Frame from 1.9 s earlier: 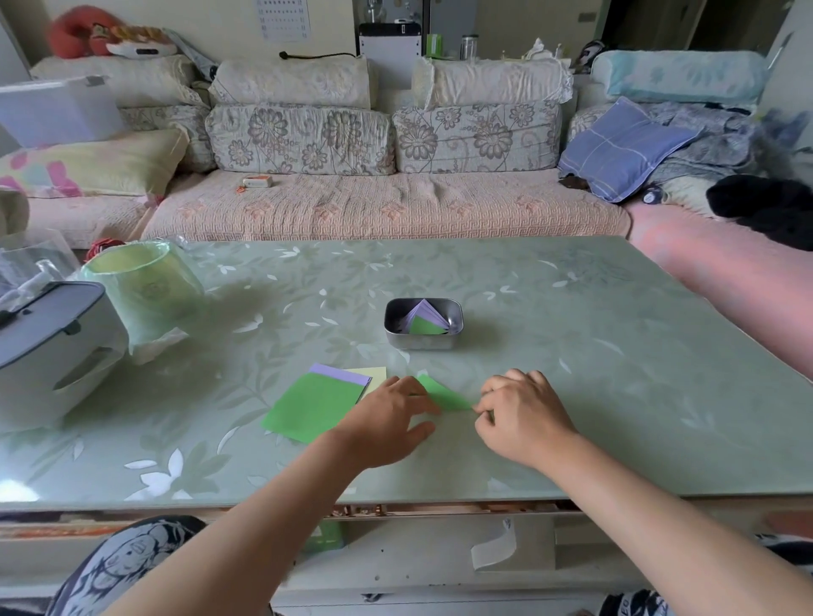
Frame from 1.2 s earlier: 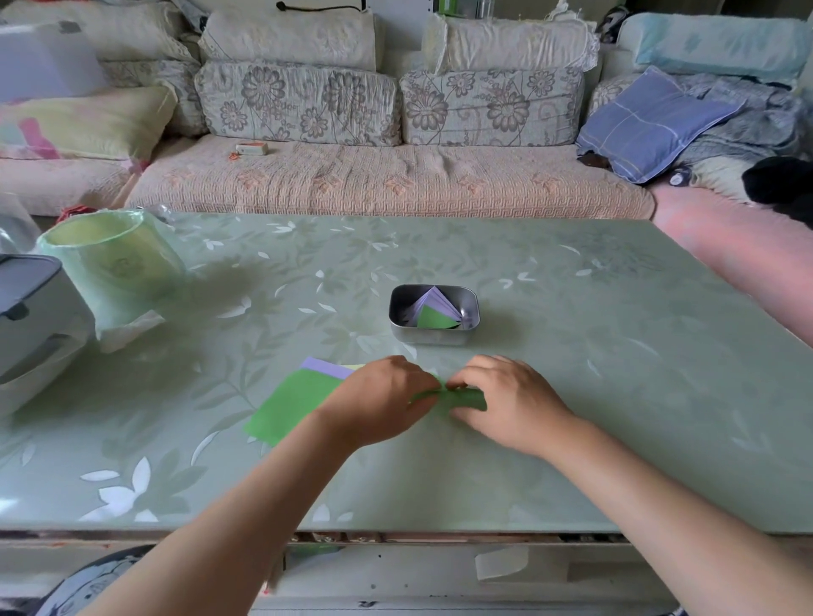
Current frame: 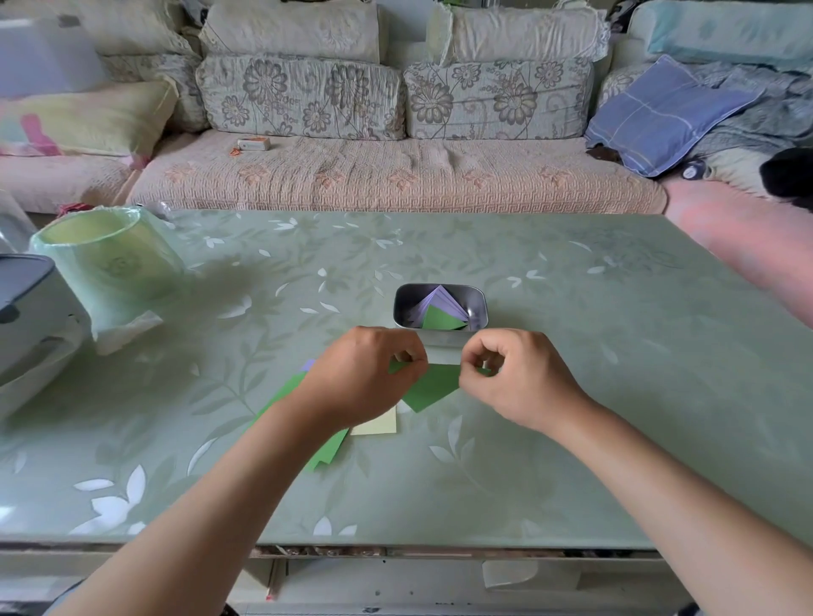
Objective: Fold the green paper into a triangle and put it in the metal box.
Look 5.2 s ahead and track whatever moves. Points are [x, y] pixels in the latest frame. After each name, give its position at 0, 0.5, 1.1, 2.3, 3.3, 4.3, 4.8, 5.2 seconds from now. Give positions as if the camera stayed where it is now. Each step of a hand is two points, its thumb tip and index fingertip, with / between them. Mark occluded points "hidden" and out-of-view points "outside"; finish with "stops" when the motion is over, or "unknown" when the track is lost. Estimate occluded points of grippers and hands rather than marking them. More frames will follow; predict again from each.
green paper sheet: [429, 384] [423, 382] [432, 378] [425, 383] [438, 372] [436, 357] [443, 365] [447, 370]
left hand: [417, 361]/[421, 371] [411, 359]/[413, 366] [405, 363]/[409, 367] [419, 363]/[419, 372] [428, 363]/[428, 370] [433, 349]/[435, 361] [438, 350]/[433, 358] [426, 353]/[427, 349]
right hand: [466, 375]/[473, 376] [445, 367]/[448, 360] [454, 358]/[457, 364] [453, 369]/[457, 372] [461, 347]/[445, 318] [445, 357]/[455, 357] [449, 352]/[450, 365] [451, 352]/[452, 360]

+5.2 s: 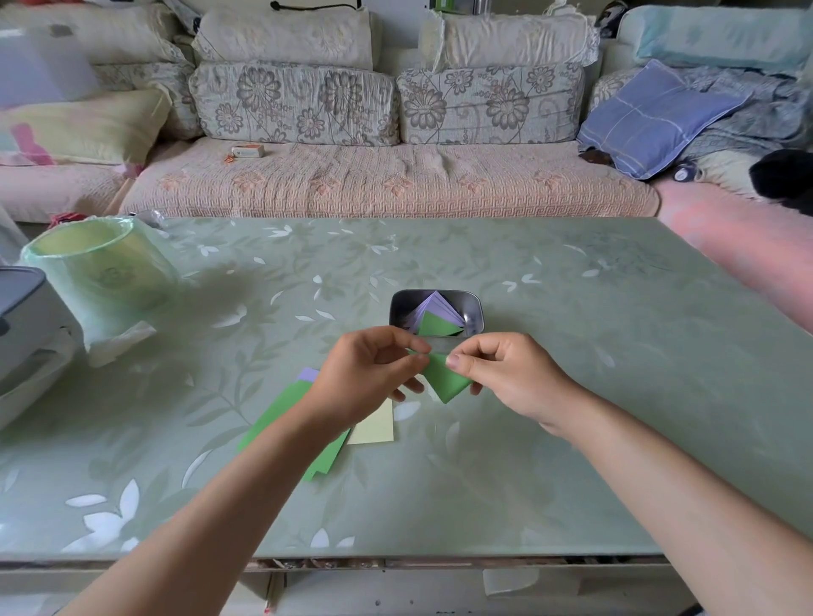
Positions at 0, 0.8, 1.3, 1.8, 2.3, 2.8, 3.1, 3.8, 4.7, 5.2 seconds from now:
green paper sheet: [443, 377] [449, 421] [446, 421] [455, 416] [456, 425] [454, 430] [454, 426] [455, 428] [457, 411] [441, 415]
left hand: [422, 361]/[424, 357] [430, 408]/[427, 405] [425, 415]/[432, 402] [425, 439]/[457, 433] [439, 456]/[466, 425] [455, 445]/[474, 413] [443, 453]/[463, 430] [452, 446]/[461, 428] [445, 414]/[449, 419] [424, 386]/[438, 394]
right hand: [447, 359]/[449, 368] [439, 403]/[454, 411] [444, 421]/[447, 404] [452, 423]/[448, 401] [471, 406]/[463, 402] [476, 402]/[465, 399] [465, 407]/[465, 401] [464, 410]/[465, 401] [478, 414]/[457, 407] [446, 398]/[450, 403]

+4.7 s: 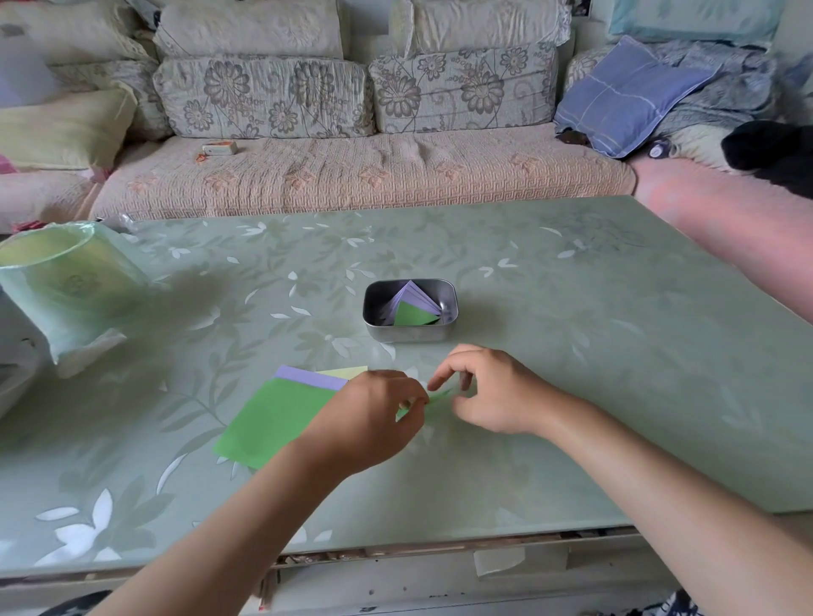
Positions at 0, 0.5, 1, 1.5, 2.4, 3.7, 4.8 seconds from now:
green paper sheet: [432, 399] [416, 404] [420, 405] [408, 392] [395, 408] [416, 385] [419, 377]
left hand: [419, 402]/[425, 407] [398, 376]/[411, 383] [406, 381]/[411, 391] [385, 377]/[388, 385] [394, 383]/[401, 388] [408, 363]/[411, 370] [406, 365]/[409, 355]
right hand: [454, 401]/[433, 395] [420, 386]/[424, 392] [423, 380]/[424, 386] [438, 376]/[441, 381] [409, 381]/[417, 388] [420, 358]/[421, 366] [422, 350]/[424, 360]

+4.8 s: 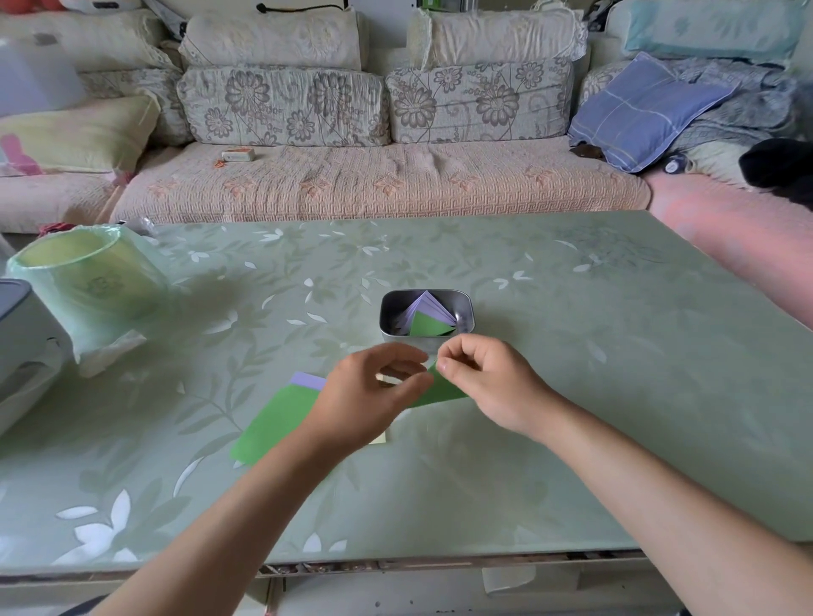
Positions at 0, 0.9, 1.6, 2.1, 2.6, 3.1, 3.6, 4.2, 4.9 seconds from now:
green paper sheet: [437, 389] [415, 359] [422, 318] [432, 323] [421, 327] [415, 321] [416, 323] [427, 321] [427, 321]
green paper sheet: [276, 423] [276, 423] [276, 423] [276, 423] [276, 423] [276, 423] [276, 423] [233, 443] [227, 442]
left hand: [424, 376]/[427, 366] [399, 346]/[401, 350] [390, 328]/[392, 330] [401, 340]/[387, 321] [403, 336]/[386, 322] [403, 334]/[391, 317] [395, 334]/[375, 304] [315, 468]/[308, 374] [313, 460]/[313, 365]
right hand: [439, 361]/[442, 372] [451, 343]/[446, 343] [436, 309]/[436, 311] [452, 322]/[441, 318] [418, 328]/[432, 316] [423, 319]/[444, 314] [415, 313]/[427, 297] [316, 427]/[326, 379] [321, 406]/[330, 397]

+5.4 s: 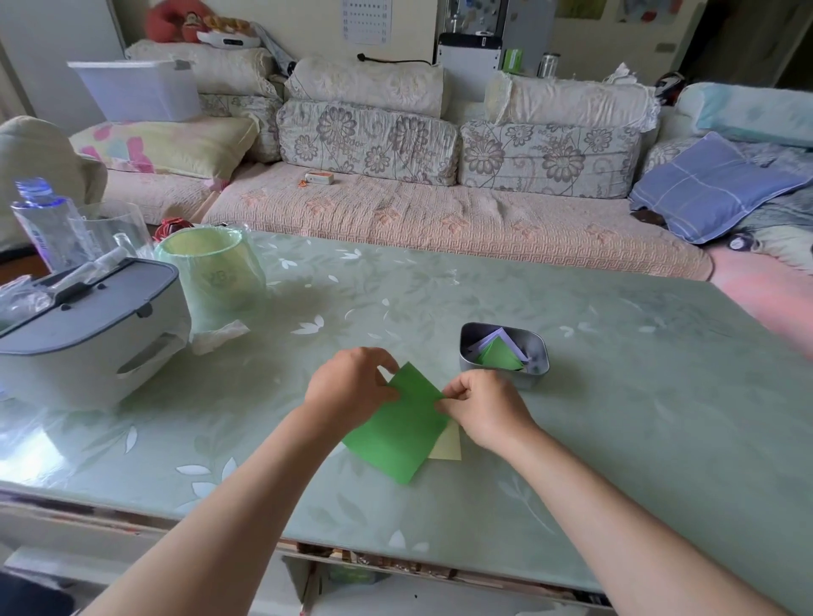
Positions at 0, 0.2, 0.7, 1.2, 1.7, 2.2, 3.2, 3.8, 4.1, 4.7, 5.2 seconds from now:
green paper sheet: [399, 423] [399, 423] [441, 398] [487, 395] [514, 407] [514, 407] [518, 416] [509, 434] stops
left hand: [392, 389]/[396, 367] [395, 391]/[394, 363] [429, 377]/[425, 376] [470, 388]/[466, 393] [505, 389]/[514, 399] [512, 395]/[517, 390] [513, 397]/[514, 381] [495, 430]/[507, 428] [504, 445]/[510, 443] [509, 483]/[506, 453] [513, 482]/[512, 456]
right hand: [431, 407]/[441, 407] [430, 402]/[439, 406] [495, 398]/[468, 360] [496, 418]/[501, 413] [523, 405]/[531, 404] [522, 398]/[521, 386] [522, 398]/[524, 398] [514, 410]/[519, 424] [509, 413]/[513, 411] [517, 421]/[498, 420] [513, 442]/[506, 431]

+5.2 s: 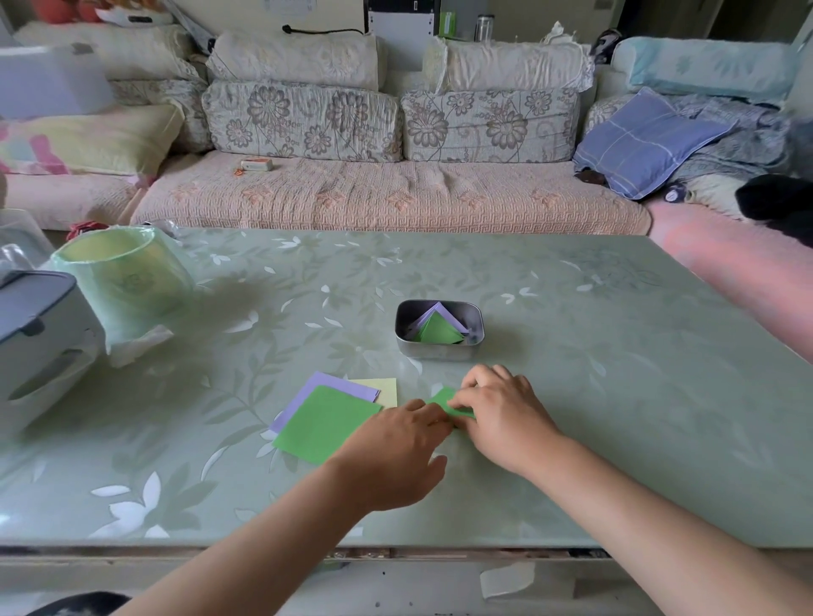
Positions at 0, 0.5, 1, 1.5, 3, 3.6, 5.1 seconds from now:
green paper sheet: [446, 404] [447, 406] [443, 412] [442, 413] [464, 414] [460, 393] [430, 384]
left hand: [445, 455]/[450, 429] [452, 458]/[459, 429] [425, 447]/[407, 444] [398, 433]/[394, 439] [450, 426]/[458, 396] [449, 390]/[446, 391] [416, 369]/[418, 376]
right hand: [450, 415]/[444, 405] [469, 436]/[474, 452] [466, 438]/[467, 450] [467, 440]/[465, 443] [483, 422]/[478, 401] [472, 390]/[472, 391] [452, 374]/[453, 367]

